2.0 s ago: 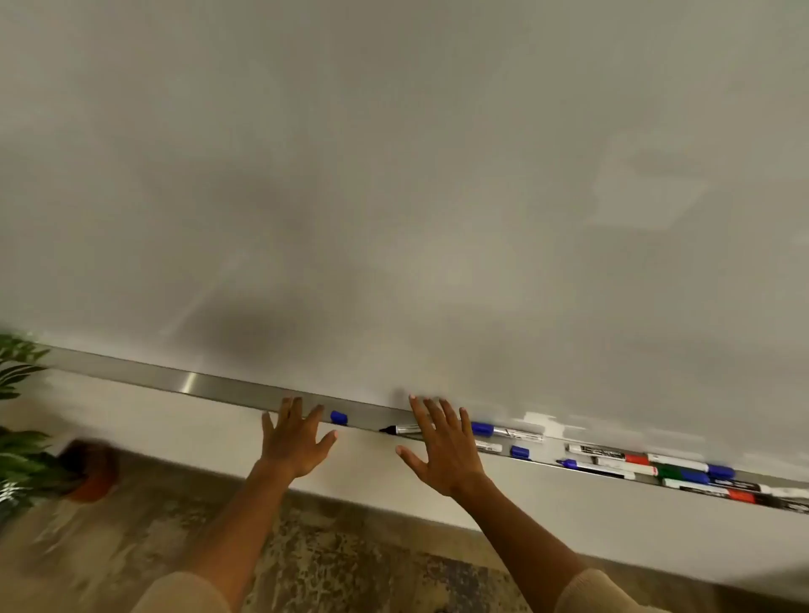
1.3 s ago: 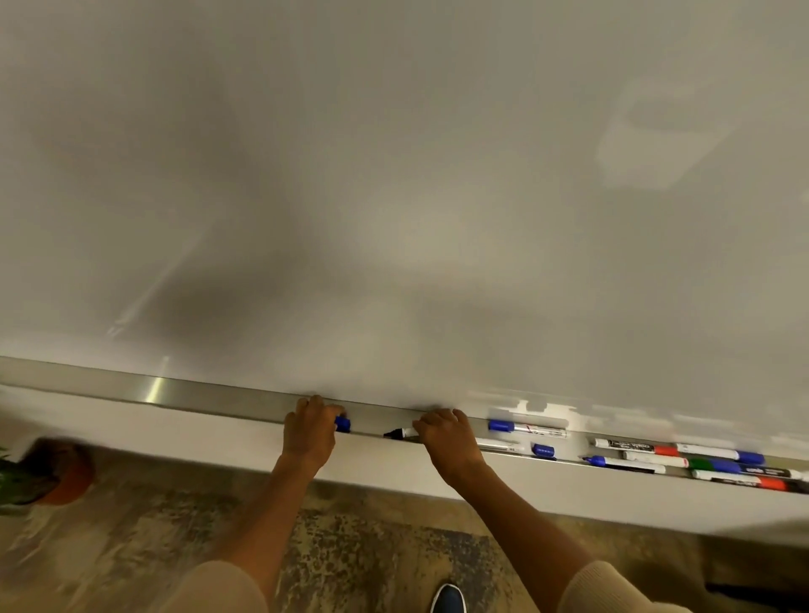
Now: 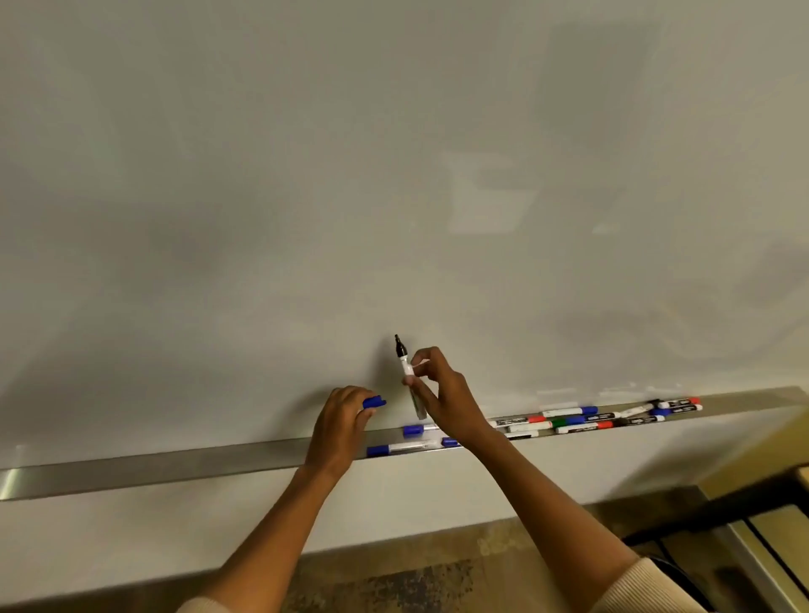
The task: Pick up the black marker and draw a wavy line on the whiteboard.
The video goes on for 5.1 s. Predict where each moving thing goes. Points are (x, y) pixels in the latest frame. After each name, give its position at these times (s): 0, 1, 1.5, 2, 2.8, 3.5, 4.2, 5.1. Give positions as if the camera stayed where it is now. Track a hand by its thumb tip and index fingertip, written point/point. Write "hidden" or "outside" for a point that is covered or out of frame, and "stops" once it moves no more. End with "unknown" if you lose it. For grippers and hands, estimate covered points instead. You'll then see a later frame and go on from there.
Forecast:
black-tipped white marker: (411, 377) outside outside outside outside outside outside outside
blue marker cap: (374, 402) (670, 168) outside outside outside (700, 25) (697, 23) (718, 106)
left hand: (369, 411)/(370, 395) (662, 178)/(670, 167) outside outside outside (686, 34)/outside (680, 36)/outside (718, 114)/(716, 100)
right hand: (406, 377)/(410, 365) (808, 191)/outside outside outside outside outside outside outside

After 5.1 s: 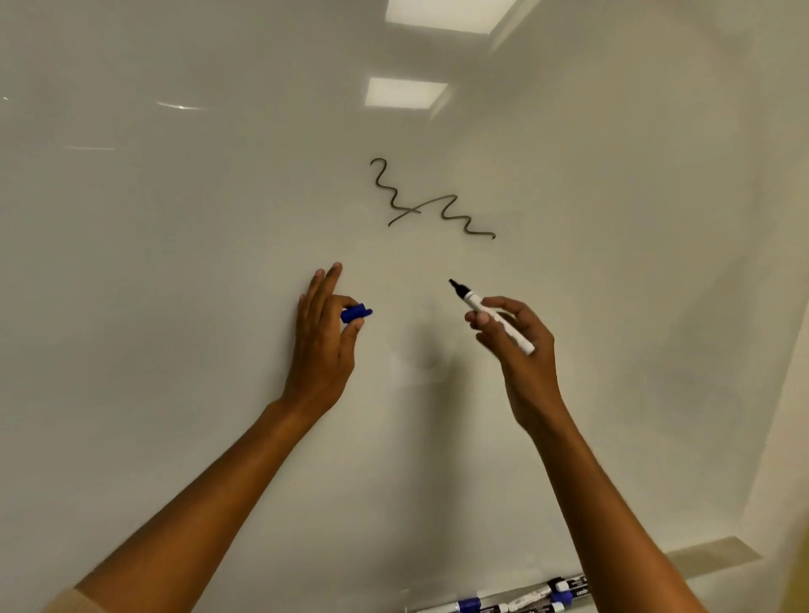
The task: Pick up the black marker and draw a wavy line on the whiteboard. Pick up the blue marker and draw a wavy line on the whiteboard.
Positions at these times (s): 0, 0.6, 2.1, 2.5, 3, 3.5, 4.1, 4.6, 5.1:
black-tipped white marker: (494, 317) (432, 472) outside outside outside outside stops
blue marker cap: (355, 312) (375, 462) outside outside hidden hidden outside stops
blue marker with silver-white barrel: hidden outside outside outside outside outside outside outside (380, 583)
left hand: (357, 318)/(358, 307) (379, 471)/(378, 429) outside outside outside outside outside outside outside/(341, 610)
right hand: (478, 317)/(481, 306) (457, 450)/(422, 460) (225, 601)/outside outside outside outside outside outside (374, 581)/(371, 580)

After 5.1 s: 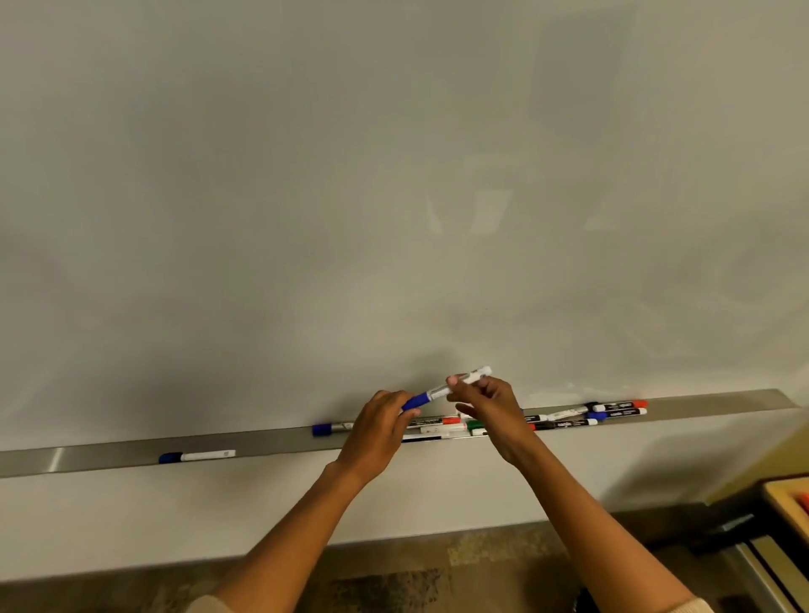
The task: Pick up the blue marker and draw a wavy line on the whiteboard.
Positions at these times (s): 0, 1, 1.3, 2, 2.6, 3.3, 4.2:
blue marker with silver-white barrel: (450, 386) outside outside outside outside (738, 98) (608, 365)
blue marker cap: (413, 402) (532, 290) (528, 155) (484, 26) (490, 32) (525, 45) (552, 353)
left hand: (415, 408)/(416, 401) (529, 292)/(526, 329) (525, 171)/(520, 174) (470, 44)/(477, 7) (463, 48)/outside (503, 72)/(499, 51) (548, 362)/(560, 361)
right hand: (450, 382)/(445, 382) outside/(807, 263) outside/(795, 144) outside outside (719, 92)/(688, 94) (607, 350)/(578, 364)

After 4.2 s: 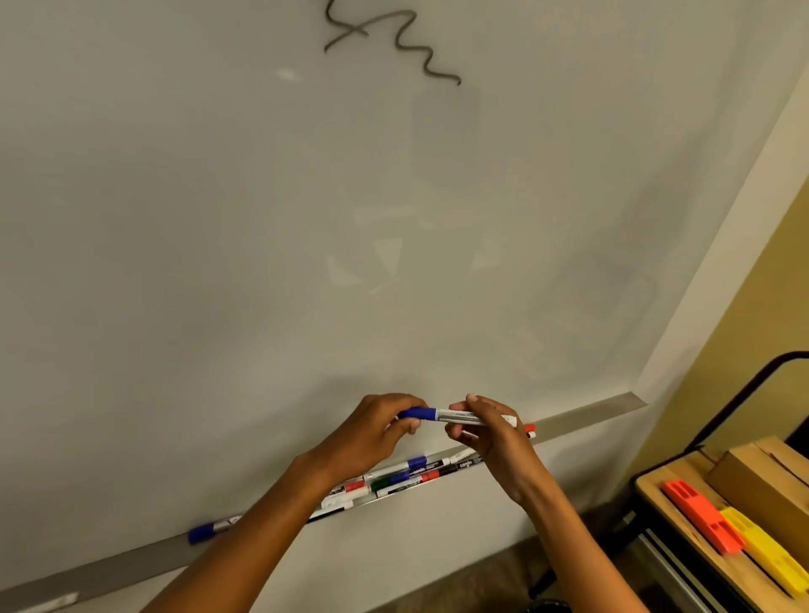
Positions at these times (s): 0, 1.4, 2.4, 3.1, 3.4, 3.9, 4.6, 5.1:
blue marker with silver-white barrel: (461, 417) outside outside stops
blue marker cap: (412, 412) (654, 609) outside hidden hidden hidden hidden hidden
blue marker with red-printed label: (225, 525) (225, 525) (225, 525) (225, 525) (225, 525) (225, 525) (217, 533) (278, 502)
blue marker cap: (200, 533) (200, 533) (200, 533) (200, 533) (200, 533) (200, 533) (197, 541) (251, 513)
left hand: (419, 418)/(431, 414) outside/(592, 552) (540, 557)/(524, 494) (322, 556)/(307, 501) (241, 572)/(229, 518) (195, 582)/(190, 546) (172, 566)/(170, 528) (240, 537)/(244, 514)
right hand: (469, 397)/(446, 414) outside (560, 552)/(587, 522) (337, 528)/(359, 479) (264, 540)/(283, 488) (218, 545)/(228, 516) (221, 562)/(216, 539) (277, 512)/(276, 500)

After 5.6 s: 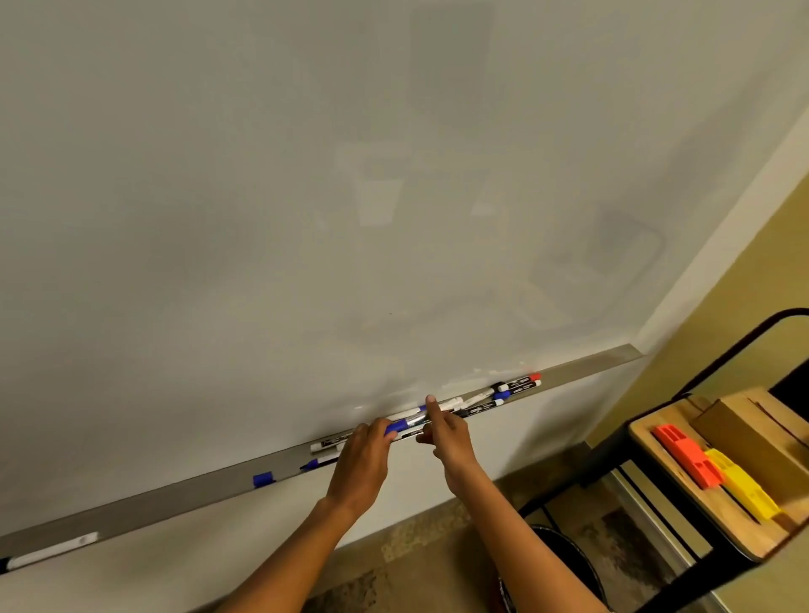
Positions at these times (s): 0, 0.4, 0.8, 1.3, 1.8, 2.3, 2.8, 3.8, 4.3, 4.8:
blue marker with red-printed label: (427, 413) (510, 382) (628, 324) (574, 188) (485, 42) (469, 75) (530, 125) (560, 85) (538, 233) (508, 264)
blue marker cap: (396, 427) (491, 399) (491, 371) (451, 187) (417, 107) (418, 108) (417, 111) (372, 115) (461, 203) (463, 259)
left hand: (395, 441)/(392, 423) (490, 408)/(482, 396) (493, 378)/(479, 386) (457, 185)/(443, 182) (405, 102)/(406, 82) (405, 101)/(404, 74) (411, 108)/(405, 84) (376, 120)/(364, 111) (464, 214)/(456, 192) (476, 262)/(478, 255)
right hand: (430, 399)/(419, 421) (518, 369)/(500, 384) (638, 314)/(617, 318) (566, 170)/(558, 159) (494, 15)/outside (469, 60)/(467, 29) (529, 108)/(529, 86) (557, 72)/(546, 55) (557, 198)/(515, 216) (516, 242)/(492, 256)

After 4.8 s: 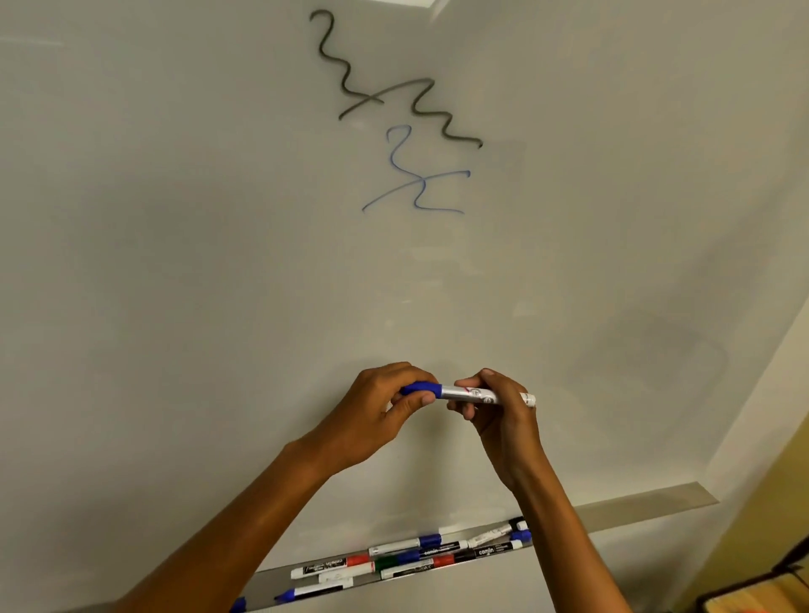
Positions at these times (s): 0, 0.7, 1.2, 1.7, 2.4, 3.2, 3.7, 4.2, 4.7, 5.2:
blue marker with red-printed label: (474, 394) (374, 438) (172, 527) outside outside outside stops
blue marker cap: (416, 389) (319, 441) (108, 539) outside outside outside stops
blue marker with black-striped barrel: (315, 589) (315, 589) (315, 589) (315, 589) (315, 589) (315, 589) (315, 589) (321, 590) (328, 518) (353, 372)
blue marker cap: (239, 604) (239, 604) (239, 604) (239, 604) (239, 604) (239, 604) (238, 604) (231, 612) (278, 533) (340, 401)
left hand: (433, 392)/(440, 383) (352, 442)/(351, 436) (138, 547)/(134, 531) outside outside outside (238, 609)/(241, 581) outside (276, 550)/(274, 531) (338, 409)/(337, 390)
right hand: (481, 372)/(452, 386) (373, 415)/(354, 436) (195, 532)/(194, 517) outside outside (238, 601)/(245, 579) (318, 597)/(315, 573) (331, 591)/(322, 577) (325, 524)/(325, 507) (354, 387)/(360, 370)

